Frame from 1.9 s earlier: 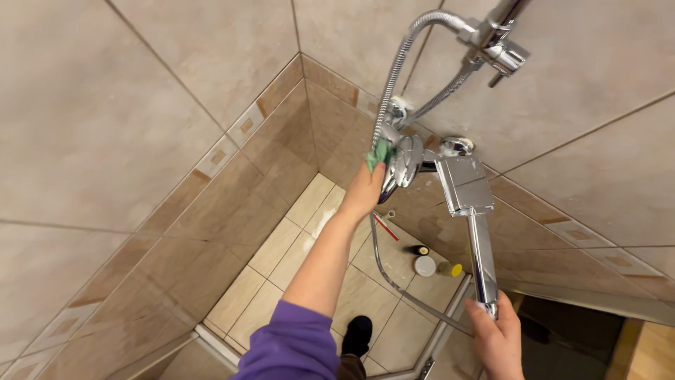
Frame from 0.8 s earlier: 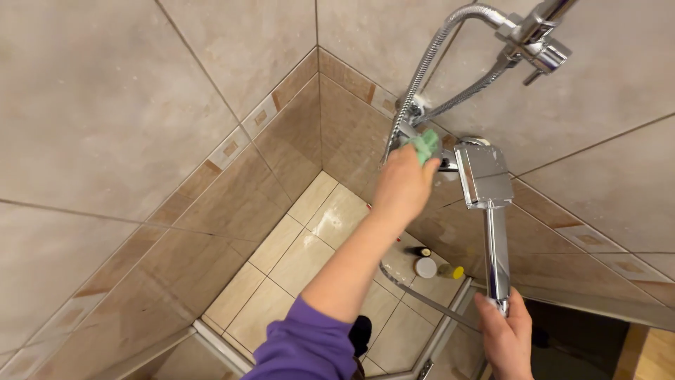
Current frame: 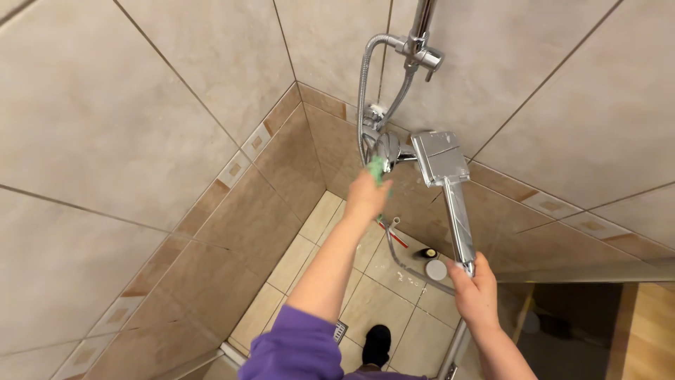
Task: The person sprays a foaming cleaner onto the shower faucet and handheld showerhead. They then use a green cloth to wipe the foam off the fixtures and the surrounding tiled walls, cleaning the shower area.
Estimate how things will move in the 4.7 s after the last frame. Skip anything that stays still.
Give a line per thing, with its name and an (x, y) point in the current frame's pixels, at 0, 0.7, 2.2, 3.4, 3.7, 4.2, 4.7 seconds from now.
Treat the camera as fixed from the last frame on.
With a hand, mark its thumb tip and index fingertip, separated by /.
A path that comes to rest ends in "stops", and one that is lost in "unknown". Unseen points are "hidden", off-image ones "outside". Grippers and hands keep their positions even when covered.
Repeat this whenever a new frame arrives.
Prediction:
green cloth: (377, 169) (398, 152) (366, 224) (456, 103) (405, 171) (437, 33) (438, 38)
chrome handheld showerhead with hose: (450, 190) (470, 189) (397, 125) stops
left hand: (384, 180)/(377, 178) (390, 179)/(393, 146) (357, 218)/(373, 204) (359, 245)/(368, 238) (367, 182)/(378, 178) (386, 216)/(395, 212) (396, 204)/(405, 200)
right hand: (453, 264)/(466, 276) (469, 260)/(482, 271) (423, 198)/(417, 198) (449, 126)/(441, 115) (394, 176)/(395, 172) (402, 43)/(438, 65) (409, 48)/(440, 70)

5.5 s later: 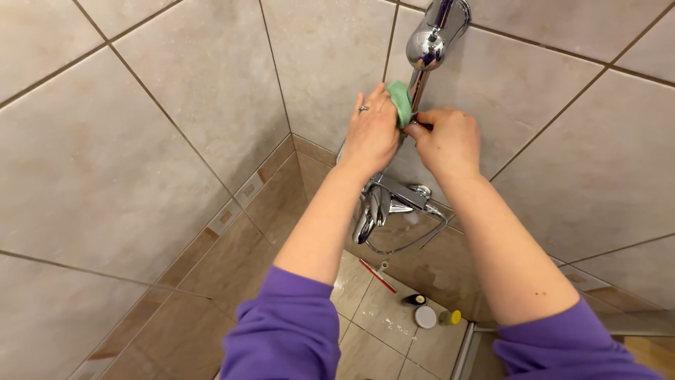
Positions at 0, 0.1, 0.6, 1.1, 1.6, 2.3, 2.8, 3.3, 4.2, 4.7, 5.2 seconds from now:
green cloth: (400, 102) (400, 104) (358, 130) (395, 126) (352, 115) (390, 132) (379, 125) (313, 179) (232, 175) (263, 137) (291, 122)
left hand: (389, 128)/(398, 96) (389, 131)/(397, 99) (348, 117)/(364, 111) (380, 111)/(398, 97) (340, 118)/(363, 97) (375, 120)/(393, 114) (359, 126)/(378, 102) (301, 178)/(298, 164) (229, 194)/(240, 172) (260, 152)/(272, 134) unknown

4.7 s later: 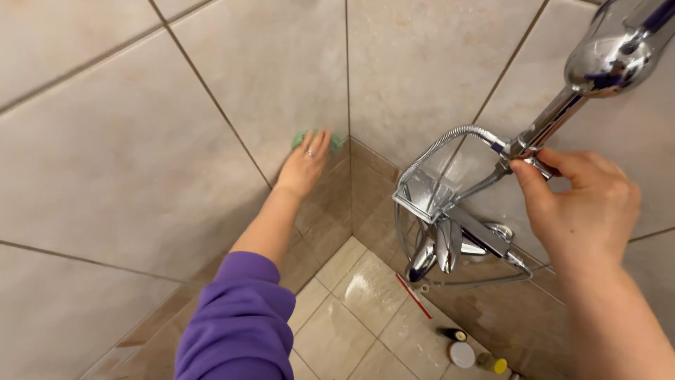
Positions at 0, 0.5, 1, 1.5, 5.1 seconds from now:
green cloth: (319, 141) (352, 130) (396, 115) (392, 161) (262, 186)
right hand: (520, 163)/(540, 153) (511, 166)/(531, 158) stops

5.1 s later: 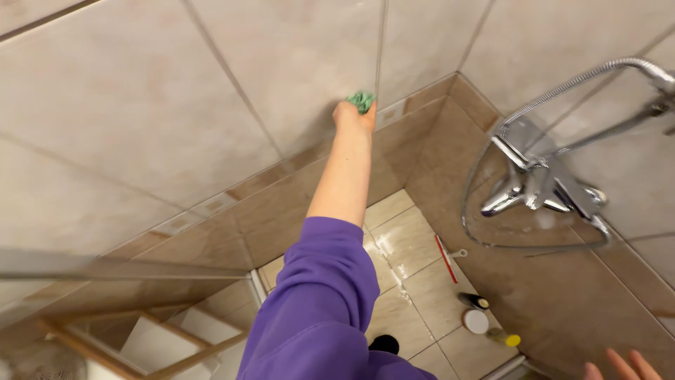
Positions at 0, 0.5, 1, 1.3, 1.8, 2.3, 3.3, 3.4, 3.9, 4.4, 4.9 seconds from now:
green cloth: (361, 102) (505, 142) (567, 330) outside outside outside outside outside outside outside hidden
left hand: (350, 109)/(351, 92) (474, 132)/(519, 119) (578, 322)/(560, 308) outside outside outside outside outside outside unknown

